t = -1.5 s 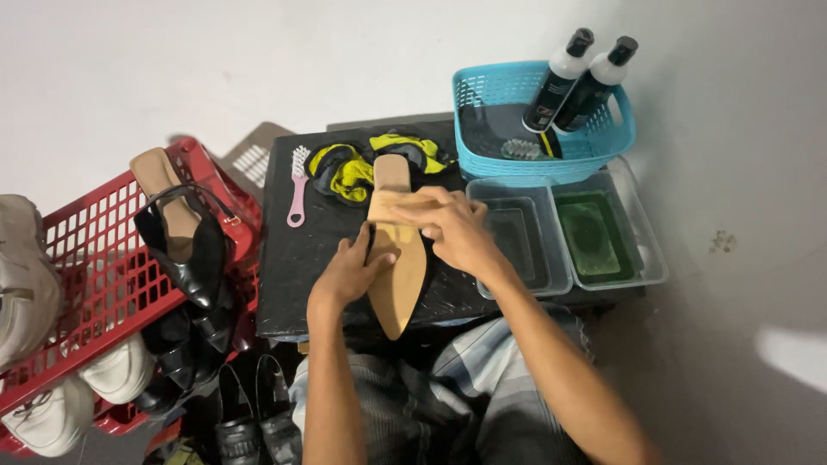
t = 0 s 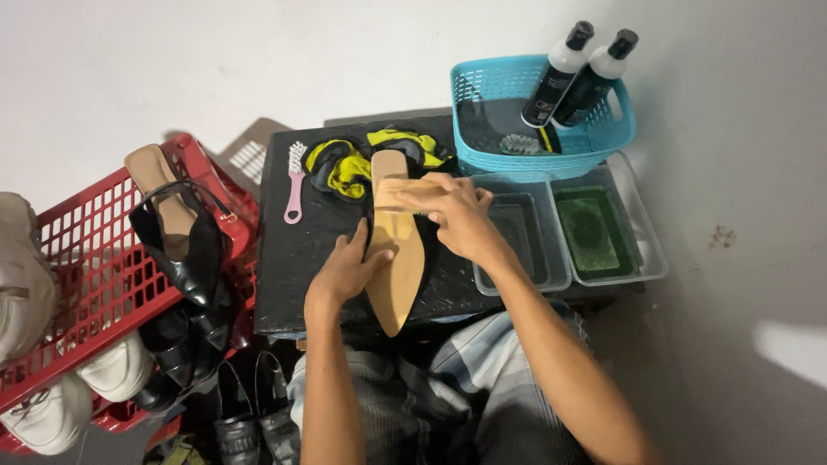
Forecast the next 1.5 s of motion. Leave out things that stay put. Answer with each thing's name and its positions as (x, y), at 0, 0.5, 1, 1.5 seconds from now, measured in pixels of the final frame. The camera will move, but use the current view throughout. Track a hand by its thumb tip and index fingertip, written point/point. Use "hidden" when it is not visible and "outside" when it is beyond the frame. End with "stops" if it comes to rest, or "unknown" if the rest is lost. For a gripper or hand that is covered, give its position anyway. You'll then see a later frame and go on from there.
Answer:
right hand: (426, 215)/(411, 199) (435, 222)/(406, 198) (437, 225)/(412, 187) (455, 222)/(405, 207)

